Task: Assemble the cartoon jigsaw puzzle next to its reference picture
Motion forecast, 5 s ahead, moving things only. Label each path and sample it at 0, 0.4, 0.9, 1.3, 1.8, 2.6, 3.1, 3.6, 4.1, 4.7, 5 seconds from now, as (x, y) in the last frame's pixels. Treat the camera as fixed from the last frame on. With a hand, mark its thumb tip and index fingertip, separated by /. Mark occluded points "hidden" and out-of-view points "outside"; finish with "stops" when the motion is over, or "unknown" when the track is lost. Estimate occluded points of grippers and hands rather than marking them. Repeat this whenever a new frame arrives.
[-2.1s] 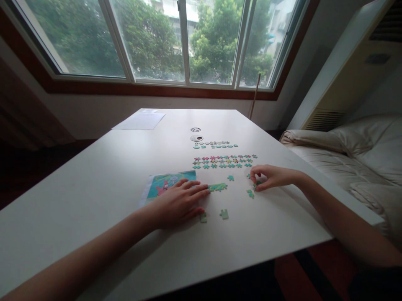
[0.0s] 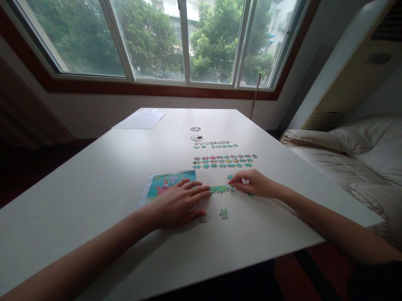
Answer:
green jigsaw piece: hidden hidden hidden hidden (260, 184) (237, 184) (233, 187) stops
right hand: (234, 186)/(230, 187) (232, 190)/(229, 185) (231, 192)/(229, 188) (238, 184)/(234, 182) (263, 189)/(261, 184) (239, 183)/(239, 182) (234, 185)/(234, 185) (235, 187)/(234, 187) (240, 182)/(239, 183) (255, 197)/(250, 190) (250, 199)/(249, 191)

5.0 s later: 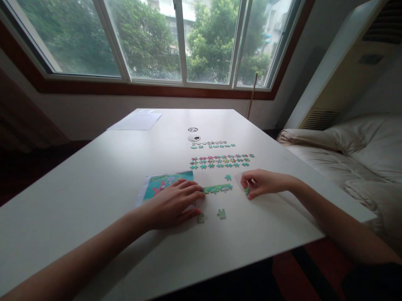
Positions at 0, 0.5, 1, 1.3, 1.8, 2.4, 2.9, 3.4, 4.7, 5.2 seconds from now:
green jigsaw piece: (247, 191) (233, 182) (233, 184) stops
teal-green jigsaw piece: (245, 174) (245, 174) (245, 174) (245, 174) (245, 174) (243, 178) (238, 183) stops
right hand: (248, 199)/(246, 190) (232, 184)/(232, 183) (232, 184)/(232, 184) (236, 175)/(236, 176) (247, 172)/(247, 171) (244, 177)/(244, 176) (240, 183)/(238, 183) (241, 181)/(239, 182) (229, 158)/(227, 159) (213, 149)/(209, 148)

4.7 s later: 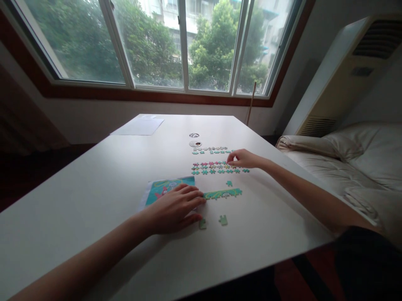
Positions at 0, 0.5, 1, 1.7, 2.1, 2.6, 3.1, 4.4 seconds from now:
teal jigsaw piece: (202, 153) (202, 153) (202, 152) (202, 155) (206, 154) (239, 175) (243, 188) (250, 180)
right hand: (230, 164)/(228, 165) (213, 155)/(210, 154) (204, 155)/(201, 153) (203, 159)/(203, 156) (208, 157)/(205, 155) (240, 178)/(240, 177) (244, 190)/(245, 189) (249, 180)/(249, 179)

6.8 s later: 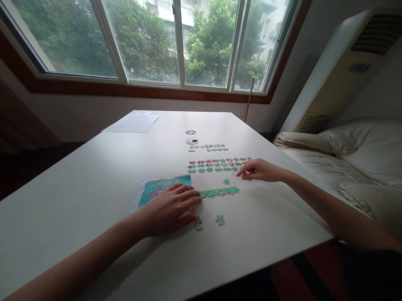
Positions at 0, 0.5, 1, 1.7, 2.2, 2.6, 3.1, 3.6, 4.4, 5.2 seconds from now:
teal jigsaw piece: (242, 176) (244, 182) (240, 188) (240, 188) (254, 176) stops
teal jigsaw piece: (220, 149) (220, 149) (220, 149) (220, 149) (220, 149) (220, 149) (220, 149) (220, 149) (220, 150) (233, 166)
right hand: (242, 178)/(238, 177) (244, 183)/(243, 182) (240, 187)/(241, 188) (240, 186)/(240, 188) (254, 176)/(254, 176) (255, 176)/(254, 177) (248, 169)/(248, 169) (224, 153)/(221, 150) (219, 155)/(218, 151) (237, 168)/(231, 167)

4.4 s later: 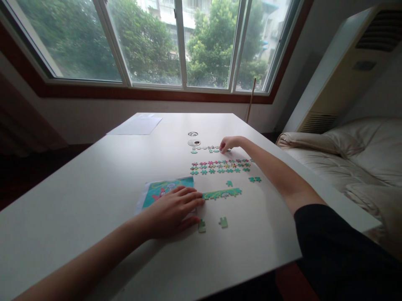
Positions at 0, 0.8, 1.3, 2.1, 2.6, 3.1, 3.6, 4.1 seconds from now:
teal jigsaw piece: (222, 151) (236, 168) (246, 184) (244, 190) (265, 174) (264, 179) stops
right hand: (221, 157)/(221, 153) (239, 169)/(234, 168) (246, 184)/(246, 183) (243, 189)/(243, 190) (264, 175)/(263, 175) (263, 180)/(264, 178) (249, 162)/(250, 163) (215, 152)/(213, 150)

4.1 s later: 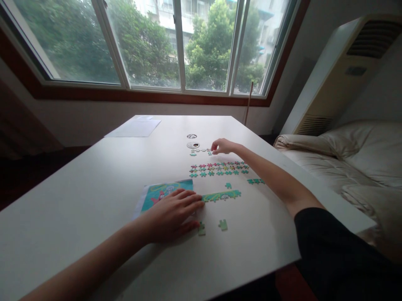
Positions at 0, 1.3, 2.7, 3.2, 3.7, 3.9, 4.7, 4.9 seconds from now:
teal-green jigsaw piece: (210, 154) (212, 157) (246, 190) (243, 192) stops
right hand: (214, 154)/(212, 152) (215, 162)/(213, 160) (248, 196)/(245, 189) (245, 198)/(242, 191) (244, 196)/(242, 191) (244, 197)/(242, 192) (242, 184)/(242, 185) (235, 184)/(233, 183)

